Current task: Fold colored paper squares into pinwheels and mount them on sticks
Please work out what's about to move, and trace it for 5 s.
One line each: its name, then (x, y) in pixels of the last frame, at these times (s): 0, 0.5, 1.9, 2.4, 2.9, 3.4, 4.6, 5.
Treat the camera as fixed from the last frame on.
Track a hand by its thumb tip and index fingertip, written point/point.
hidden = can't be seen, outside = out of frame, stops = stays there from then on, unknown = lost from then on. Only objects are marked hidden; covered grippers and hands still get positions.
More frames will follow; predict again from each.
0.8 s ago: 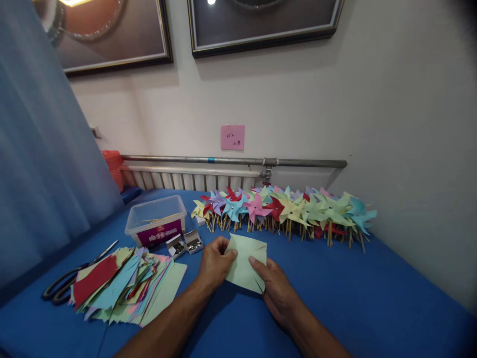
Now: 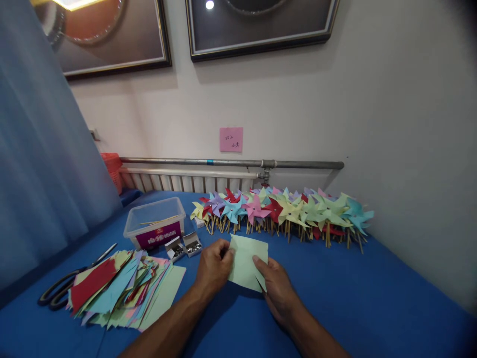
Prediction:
light green pinwheel paper: (247, 264) (246, 263) (250, 259) (244, 266) (247, 270) stops
left hand: (231, 250)/(232, 255) (234, 246)/(229, 253) (240, 255)/(239, 251) (246, 263)/(241, 263) (244, 268)/(243, 266) stops
right hand: (252, 251)/(244, 251) (251, 252)/(243, 251) (252, 255)/(254, 246) (244, 261)/(245, 252) (248, 256)/(250, 258) (252, 253)/(253, 258) (246, 258)/(249, 248) (246, 257)/(250, 252)

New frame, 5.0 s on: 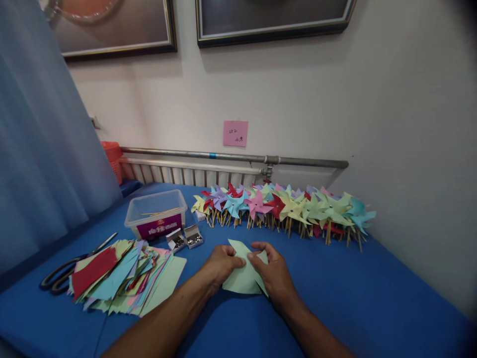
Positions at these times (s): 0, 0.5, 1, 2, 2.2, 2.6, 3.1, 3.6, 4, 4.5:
light green pinwheel paper: (246, 266) (246, 266) (235, 253) (241, 259) stops
left hand: (248, 262)/(242, 260) (250, 263)/(244, 262) (236, 244)/(228, 245) (240, 256)/(235, 254) (241, 256)/(234, 254) (244, 256)/(233, 255) (248, 255)/(237, 256) stops
right hand: (248, 251)/(251, 246) (248, 252)/(252, 247) (251, 251)/(251, 240) (248, 254)/(251, 264) (248, 253)/(250, 263) (248, 254)/(251, 263) (248, 254)/(251, 263) (247, 256)/(248, 248) (246, 253)/(242, 247) (247, 252)/(244, 254)

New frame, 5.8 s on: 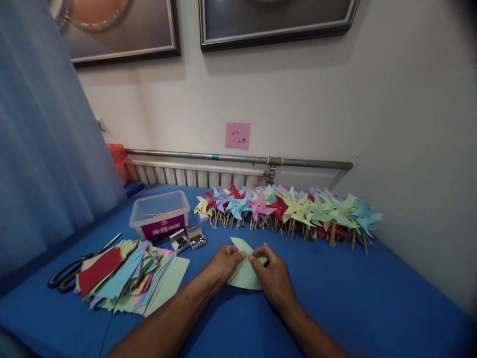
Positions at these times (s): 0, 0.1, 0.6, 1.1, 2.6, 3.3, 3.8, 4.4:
right hand: (251, 254)/(252, 259) (251, 255)/(253, 258) (249, 253)/(250, 250) (250, 251)/(252, 243) (250, 254)/(255, 251) (249, 253)/(253, 248) (249, 256)/(253, 252) (247, 255)/(252, 253)

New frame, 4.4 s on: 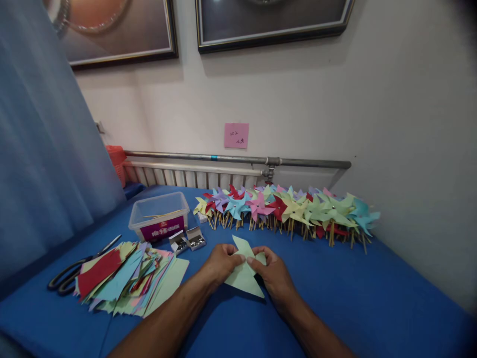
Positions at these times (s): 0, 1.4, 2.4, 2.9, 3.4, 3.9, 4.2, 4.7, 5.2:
left hand: (249, 256)/(240, 259) (251, 253)/(241, 258) (250, 252)/(239, 259) (249, 254)/(237, 260) (237, 244)/(236, 249) (239, 251)/(241, 256) (241, 255)/(241, 261) (234, 253)/(237, 250) (240, 253)/(239, 262)

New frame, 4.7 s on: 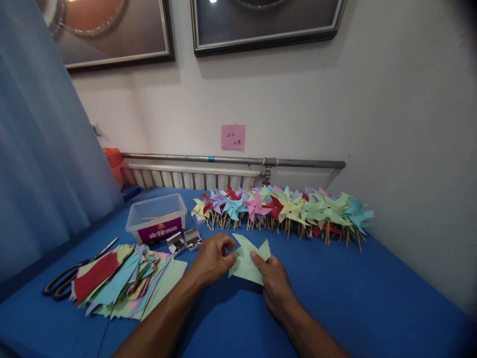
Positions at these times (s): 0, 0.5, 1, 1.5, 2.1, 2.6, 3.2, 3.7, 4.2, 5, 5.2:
left hand: (232, 253)/(235, 250) (238, 252)/(237, 262) (244, 255)/(242, 261) (244, 257)/(245, 260) (243, 258)/(243, 259) (227, 254)/(242, 253) (242, 256)/(246, 258) (240, 256)/(244, 254) (253, 269)/(254, 272) (240, 261)/(244, 264) (238, 264)/(247, 263)

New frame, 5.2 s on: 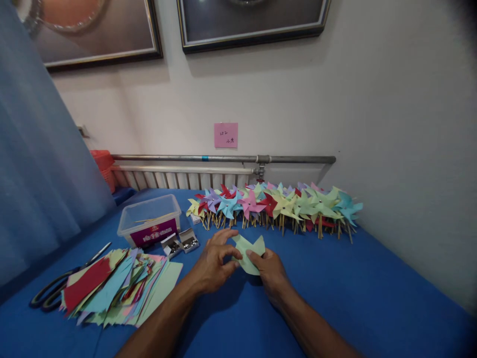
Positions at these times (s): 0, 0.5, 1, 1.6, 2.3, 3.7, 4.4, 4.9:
light green pinwheel paper: (248, 255) (245, 254) (242, 256) (241, 256) (240, 256) (238, 258) (238, 255) (233, 250)
left hand: (233, 263)/(242, 261) (235, 256)/(238, 260) (231, 256)/(233, 261) (231, 259)/(233, 262) (228, 257)/(232, 260) (240, 256)/(231, 255) (237, 255)/(234, 253) (235, 249)/(231, 249)
right hand: (245, 249)/(246, 248) (242, 251)/(240, 250) (237, 253)/(237, 255) (236, 256)/(237, 256) (236, 261)/(236, 257) (237, 255)/(238, 254) (237, 253)/(237, 251) (243, 246)/(242, 248)

